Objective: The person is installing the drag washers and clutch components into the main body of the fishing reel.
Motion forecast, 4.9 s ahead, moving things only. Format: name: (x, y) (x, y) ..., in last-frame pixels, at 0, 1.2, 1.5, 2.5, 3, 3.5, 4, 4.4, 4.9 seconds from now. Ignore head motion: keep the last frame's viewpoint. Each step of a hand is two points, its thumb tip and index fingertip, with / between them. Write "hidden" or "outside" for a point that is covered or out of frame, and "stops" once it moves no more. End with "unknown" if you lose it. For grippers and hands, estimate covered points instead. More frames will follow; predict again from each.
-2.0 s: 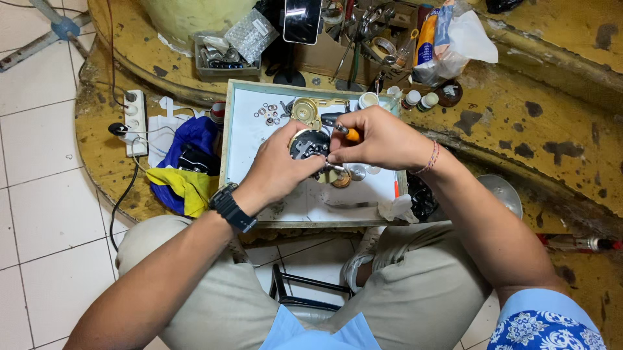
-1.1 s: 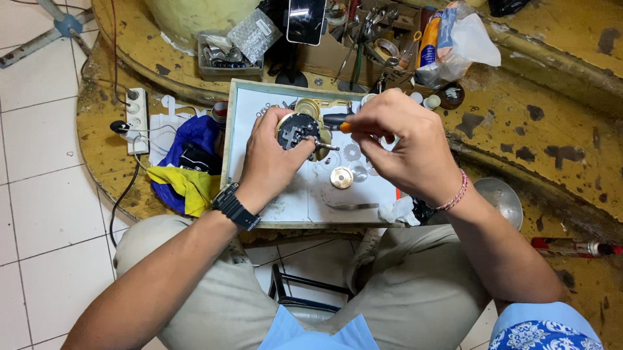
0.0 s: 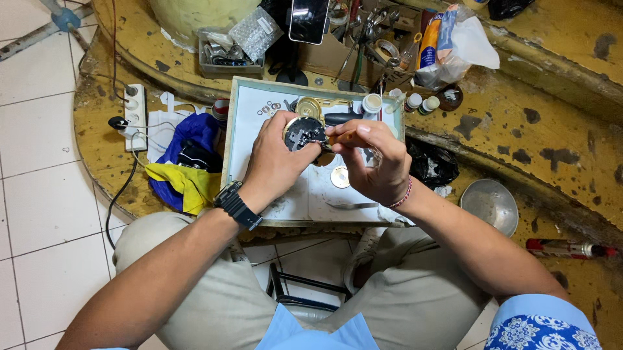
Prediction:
round black and gold fishing reel body: (305, 135) (307, 137) (308, 138) (327, 149) (304, 128) (301, 136) (302, 138) stops
orange-handled screwdriver: (333, 140) (334, 142) (337, 143) (343, 133) (347, 127) (345, 136) (345, 140) stops
left hand: (315, 146)/(301, 126) (320, 145)/(307, 130) (321, 147)/(309, 133) (353, 181)/(343, 136) (310, 155)/(304, 112) (296, 143)/(302, 110) (296, 146)/(300, 115) (297, 145)/(301, 116) (297, 150)/(304, 119)
right hand: (335, 142)/(360, 127) (337, 145)/(341, 134) (346, 144)/(346, 134) (358, 138)/(362, 126) (358, 130)/(362, 120) (346, 139)/(351, 135) (340, 144)/(348, 134) (341, 145)/(350, 139) (338, 152)/(347, 132)

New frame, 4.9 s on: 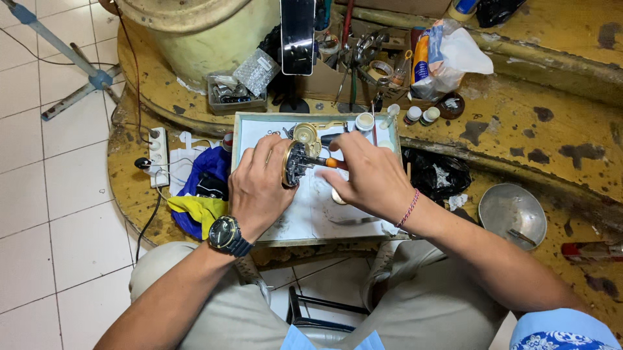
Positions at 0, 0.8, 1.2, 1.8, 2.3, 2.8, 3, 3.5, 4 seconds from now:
round black and gold fishing reel body: (293, 163) (295, 162) (294, 160) (295, 159) (295, 159) (296, 162) (299, 164) (302, 151) (298, 147)
orange-handled screwdriver: (332, 162) (332, 161) (332, 158) (332, 159) (331, 157) (330, 162) (334, 163) (338, 156) (350, 129)
left hand: (288, 173)/(290, 144) (291, 169)/(291, 143) (290, 168)/(291, 140) (289, 167)/(291, 140) (287, 167)/(289, 140) (290, 166)/(293, 142) (294, 168)/(297, 144) (289, 146)/(303, 137) (294, 161)/(296, 131)
right hand: (325, 171)/(332, 151) (329, 163)/(340, 163) (327, 157)/(333, 157) (328, 157)/(331, 151) (328, 160)/(336, 158) (328, 164)/(334, 166) (331, 165)/(336, 165) (336, 162)/(336, 152) (358, 137)/(355, 138)

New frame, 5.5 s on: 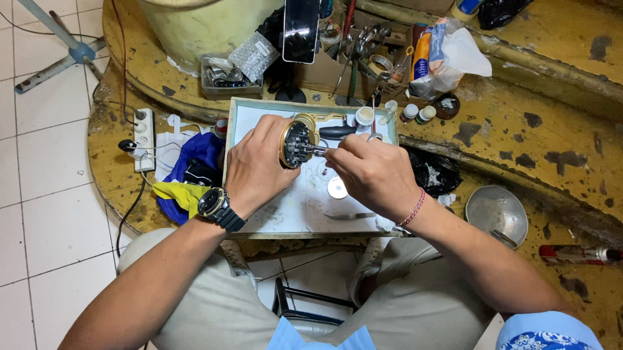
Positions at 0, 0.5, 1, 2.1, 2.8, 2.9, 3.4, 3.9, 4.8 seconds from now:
round black and gold fishing reel body: (295, 144) (296, 145) (294, 146) (277, 125) (276, 150) (280, 150) (278, 162) (278, 162) (270, 154)
orange-handled screwdriver: (324, 152) (324, 153) (321, 156) (296, 215) (309, 220) stops
left hand: (288, 162)/(294, 126) (288, 164)/(295, 128) (286, 163)/(295, 125) (302, 153)/(278, 110) (304, 170)/(276, 127) (304, 171)/(278, 128) (311, 185)/(277, 146) (309, 181)/(270, 139) (299, 175)/(265, 143)
right hand: (334, 154)/(333, 159) (334, 157)/(333, 163) (329, 161)/(334, 168) (315, 225)/(307, 217) (385, 147)/(383, 143) (386, 146)/(383, 142) (394, 132)/(388, 128) (388, 134)/(379, 122) (383, 142)/(377, 127)

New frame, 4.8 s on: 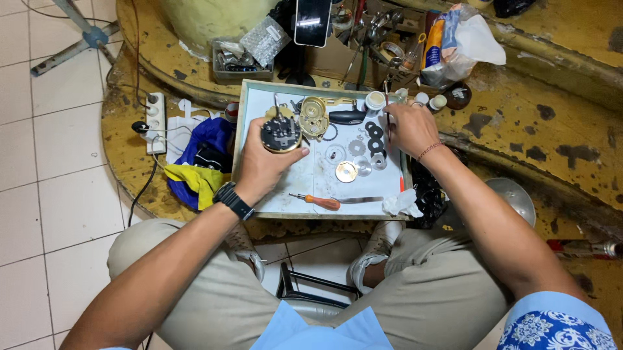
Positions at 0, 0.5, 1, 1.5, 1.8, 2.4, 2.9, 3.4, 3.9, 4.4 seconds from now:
round black and gold fishing reel body: (280, 133) (303, 153) (305, 154) (295, 154) (264, 159) (286, 157) stops
crumpled white tissue: (401, 203) (401, 203) (401, 203) (401, 203) (401, 203) (407, 201) (388, 182) (389, 193) (398, 199) (401, 204)
left hand: (308, 154)/(275, 122) (311, 174)/(294, 141) (292, 168)/(291, 139) (312, 175)/(286, 132) (280, 178)/(253, 139) (303, 178)/(269, 132) (372, 170)/(370, 160) (384, 177)/(381, 180) (346, 142)/(346, 138) (350, 137)/(346, 142)
right hand: (392, 128)/(386, 113) (393, 125)/(387, 115) (340, 158)/(329, 139) (322, 160)/(313, 144) (390, 172)/(389, 165) (405, 191)/(409, 192) (393, 170)/(390, 171) (388, 191)/(378, 172) (388, 180)/(390, 182) (365, 136)/(365, 135)

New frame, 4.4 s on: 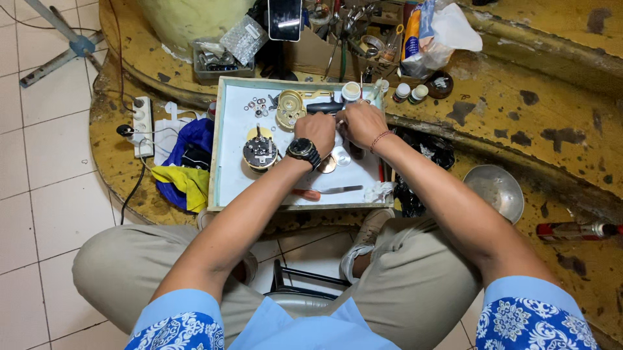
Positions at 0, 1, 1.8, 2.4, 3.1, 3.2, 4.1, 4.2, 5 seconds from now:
gray toothed ratchet disc: hidden hidden hidden (335, 120) (312, 106) (314, 106) (317, 112) stops
left hand: (328, 130)/(325, 135) (335, 118)/(338, 111) (265, 85)/(266, 82) (242, 110)/(244, 101) (280, 116)/(283, 113) (284, 115)/(287, 112) (298, 116)/(301, 113) stops
right hand: (343, 128)/(344, 127) (338, 117)/(339, 112) (326, 149)/(343, 140) (335, 116)/(336, 117) (323, 110)/(319, 105) (321, 116)/(322, 109) (320, 119)/(324, 98) (320, 120)/(326, 99) (315, 122)/(325, 105)

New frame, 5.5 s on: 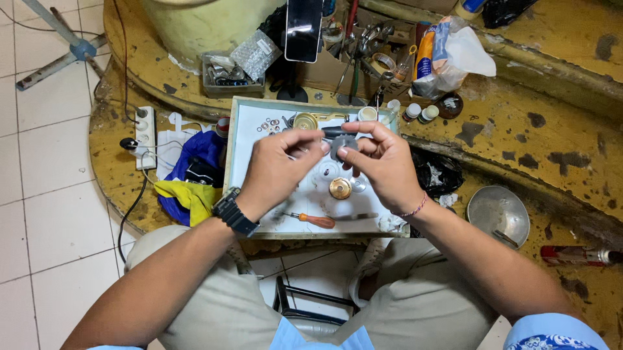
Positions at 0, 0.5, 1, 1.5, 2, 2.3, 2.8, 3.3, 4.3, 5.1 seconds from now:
round black and gold fishing reel body: hidden (276, 178) (276, 172) (303, 172) (307, 177) (309, 179) (309, 177) (306, 178) (309, 182) (316, 187)
gray toothed ratchet disc: (344, 147) (360, 134) (360, 141) (362, 135) (350, 150) (342, 159) (341, 160) (324, 169) (316, 170) (329, 171)
left hand: (325, 148)/(326, 135) (302, 196)/(256, 163) (295, 184)/(265, 158) (318, 193)/(299, 143) (321, 200)/(304, 151) (327, 205)/(301, 153) (331, 202)/(300, 157) (332, 197)/(301, 159) (332, 198)/(303, 159) (337, 209)/(317, 158)
right hand: (339, 153)/(345, 127) (360, 136)/(364, 122) (360, 141)/(363, 129) (367, 136)/(370, 121) (360, 149)/(358, 136) (350, 167)/(350, 148) (352, 162)/(349, 149) (339, 172)/(335, 161) (332, 172)/(331, 165) (340, 168)/(339, 159)

